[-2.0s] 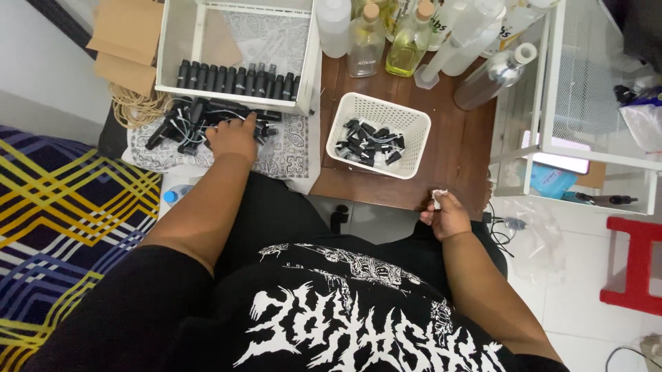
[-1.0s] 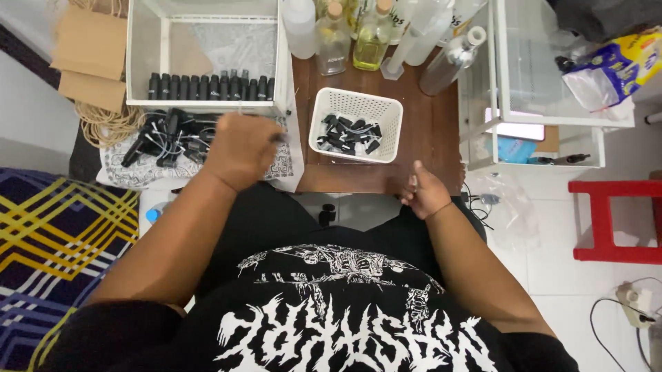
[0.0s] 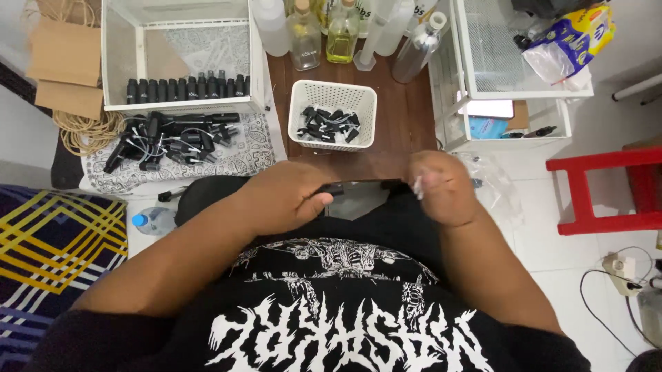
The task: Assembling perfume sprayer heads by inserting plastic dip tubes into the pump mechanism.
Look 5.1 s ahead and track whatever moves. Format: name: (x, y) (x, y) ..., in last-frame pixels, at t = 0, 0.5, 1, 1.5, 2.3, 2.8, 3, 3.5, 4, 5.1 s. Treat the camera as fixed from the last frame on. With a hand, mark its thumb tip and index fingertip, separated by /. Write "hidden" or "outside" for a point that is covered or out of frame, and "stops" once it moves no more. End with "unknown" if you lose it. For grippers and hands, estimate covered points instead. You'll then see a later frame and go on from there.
black sprayer head with dip tube: (331, 191) (336, 203) (321, 197) (326, 181) (322, 174) (313, 163) (315, 168) (324, 168) (345, 200) (345, 171)
black sprayer head with dip tube: hidden hidden (345, 191) (343, 188) (380, 197) (378, 194) (380, 186) (388, 192) (400, 187) (394, 181)
crumpled white tissue: (418, 187) (365, 213) (368, 190) (357, 183) (354, 190) (356, 186) (354, 186) (361, 182) (370, 184) (366, 178)
left hand: (333, 197)/(326, 193) (363, 216)/(353, 203) (352, 201)/(334, 196) (354, 195)/(339, 181) (348, 195)/(333, 182) (349, 184)/(328, 172) (353, 190)/(330, 179) (361, 182)/(341, 174) (374, 190)/(357, 194) (363, 181)/(349, 173)
right hand: (424, 171)/(411, 185) (369, 203)/(342, 203) (370, 189)/(363, 182) (358, 192)/(357, 183) (361, 194)/(356, 187) (359, 194)/(354, 181) (363, 187)/(361, 178) (369, 186)/(369, 185) (379, 182)/(380, 179) (374, 181)/(375, 176)

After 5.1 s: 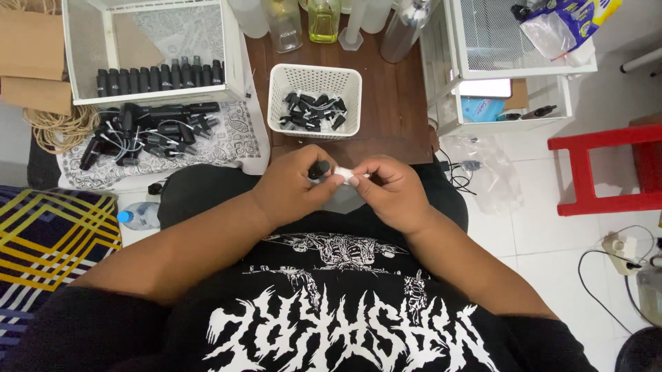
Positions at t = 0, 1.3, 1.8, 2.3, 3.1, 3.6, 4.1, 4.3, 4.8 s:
black sprayer head with dip tube: (320, 169) (315, 175) (312, 177) (305, 170) (306, 112) (249, 91) (237, 119) (236, 120) (242, 118)
black sprayer head with dip tube: (372, 178) (370, 178) (360, 171) (343, 158) (315, 93) hidden hidden hidden hidden
crumpled white tissue: (344, 175) (342, 175) (334, 170) (332, 165) (364, 153) (378, 169) hidden hidden hidden
purple and yellow tissue pack: (570, 21) (570, 21) (570, 21) (570, 21) (570, 21) (570, 21) (575, 7) (577, 14) (522, 30)
left hand: (339, 180)/(325, 171) (336, 180)/(325, 173) (331, 177)/(319, 173) (321, 164)/(313, 166) (315, 115)/(305, 108) (253, 96)/(261, 95) (236, 119)/(248, 122) (237, 122)/(248, 123) (251, 118)/(256, 119)
right hand: (352, 178)/(353, 172) (349, 176)/(352, 174) (341, 169)/(346, 166) (335, 165)/(337, 163) (369, 150)/(370, 151) (383, 163)/(380, 159) (575, 50)/(592, 34) (574, 52)/(579, 54) (505, 52)/(506, 45)

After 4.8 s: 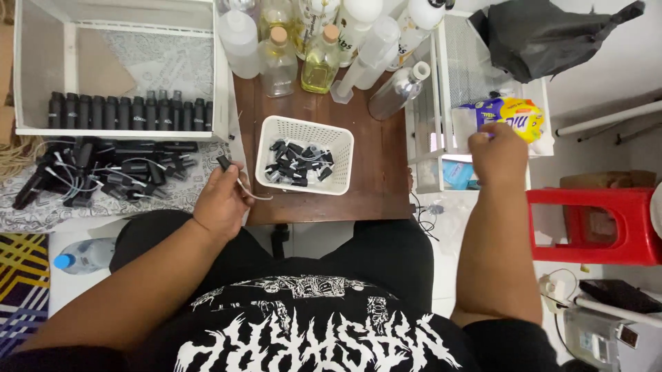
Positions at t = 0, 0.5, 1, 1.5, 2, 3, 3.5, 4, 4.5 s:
black sprayer head with dip tube: (225, 165) (253, 173) (286, 236) (331, 282) (336, 273) (323, 288) (355, 244) (348, 236) (343, 232)
crumpled white tissue: hidden (371, 205) (348, 243) (343, 278) (350, 270) (355, 268) (357, 266) (354, 258) (350, 258)
left hand: (235, 166)/(240, 167) (268, 192)/(260, 153) (308, 242)/(301, 221) (326, 271)/(324, 272) (330, 304)/(330, 272) (317, 289)/(327, 284) (323, 294)/(311, 301) (323, 290)/(311, 295) (319, 273)/(313, 281)
right hand: (486, 136)/(486, 129) (377, 204)/(386, 199) (323, 257)/(332, 230) (330, 303)/(317, 242) (313, 292)/(327, 240) (322, 299)/(317, 284) (375, 250)/(343, 232) (360, 247)/(338, 227) (345, 243)/(335, 222)

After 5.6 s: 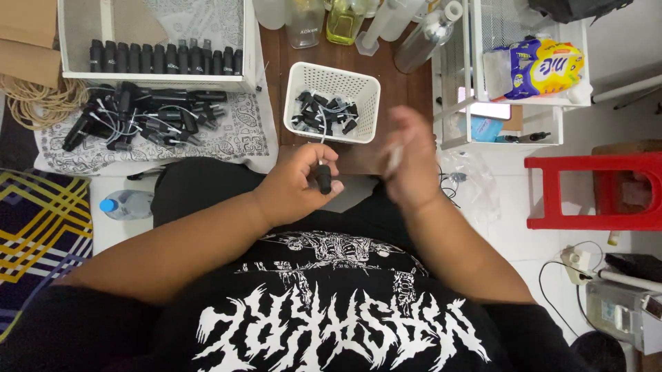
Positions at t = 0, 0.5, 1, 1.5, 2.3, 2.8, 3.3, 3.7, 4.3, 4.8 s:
black sprayer head with dip tube: (324, 178) (323, 180) (322, 180) (321, 174) (321, 155) (318, 157) (329, 179) (320, 175) (294, 153) (292, 139)
crumpled white tissue: (394, 158) hidden hidden hidden (360, 171) (362, 171) (351, 166) (344, 162) (362, 159) (375, 163)
left hand: (341, 188)/(335, 160) (337, 189)/(335, 161) (338, 188)/(336, 161) (336, 185)/(333, 153) (310, 156)/(305, 118) (320, 165)/(324, 145) (330, 180)/(336, 171) (328, 172)/(331, 162) (307, 179)/(295, 141) (288, 126)/(307, 144)
right hand: (409, 125)/(395, 113) (475, 138)/(473, 139) (474, 135)/(476, 137) (461, 130)/(457, 133) (333, 186)/(336, 159) (348, 178)/(357, 157) (356, 158)/(351, 157) (342, 176)/(352, 145) (365, 163)/(360, 156) (373, 153)/(371, 158)

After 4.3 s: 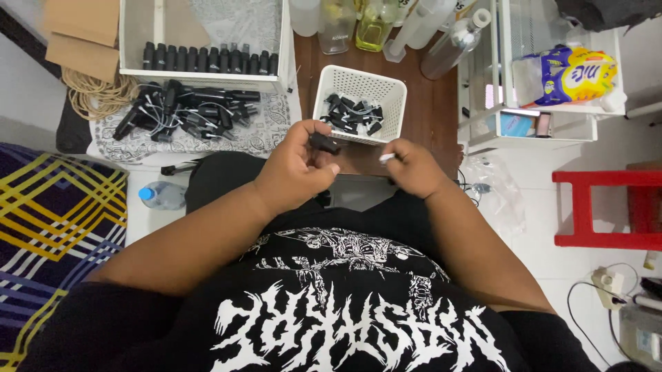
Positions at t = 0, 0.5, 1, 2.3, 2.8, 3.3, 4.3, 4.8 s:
black sprayer head with dip tube: (324, 144) (322, 130) (349, 131) (362, 185) (360, 174) (356, 173) (329, 132) (332, 135)
crumpled white tissue: (387, 157) (398, 163) (435, 125) (436, 145) (382, 174) (420, 142) (386, 106) (391, 107)
left hand: (334, 169)/(325, 132) (319, 118)/(336, 136) (351, 139)/(360, 125) (377, 184)/(376, 184) (372, 175)/(371, 171) (367, 178)/(368, 173) (336, 143)/(330, 122) (333, 141)/(337, 128)
right hand: (389, 161)/(384, 154) (397, 152)/(395, 158) (433, 131)/(445, 108) (437, 145)/(434, 138) (377, 178)/(373, 174) (421, 135)/(415, 139) (387, 110)/(393, 108) (390, 109)/(395, 106)

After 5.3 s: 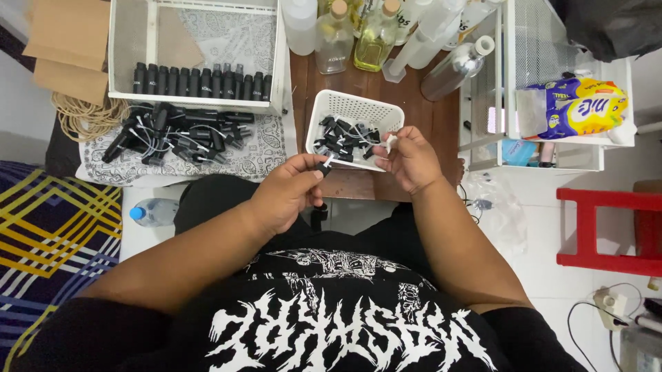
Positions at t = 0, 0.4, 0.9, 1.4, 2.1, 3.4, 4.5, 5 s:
black sprayer head with dip tube: (322, 168) (320, 166) (325, 172) (338, 192) (357, 205) (353, 229) (348, 238) (334, 212)
crumpled white tissue: (391, 143) (377, 145) (389, 143) (358, 187) (374, 207) (371, 237) (364, 249) (357, 216)
left hand: (320, 176)/(327, 163) (318, 174)/(325, 161) (325, 180)/(324, 163) (335, 195)/(340, 182) (352, 191)/(353, 206) (356, 236)/(353, 224) (355, 247)/(367, 228) (348, 224)/(331, 209)
right hand: (389, 142)/(398, 137) (381, 147)/(388, 137) (383, 151)/(387, 135) (361, 196)/(355, 174) (366, 215)/(367, 198) (361, 234)/(364, 245) (361, 244)/(352, 246) (363, 219)/(354, 209)

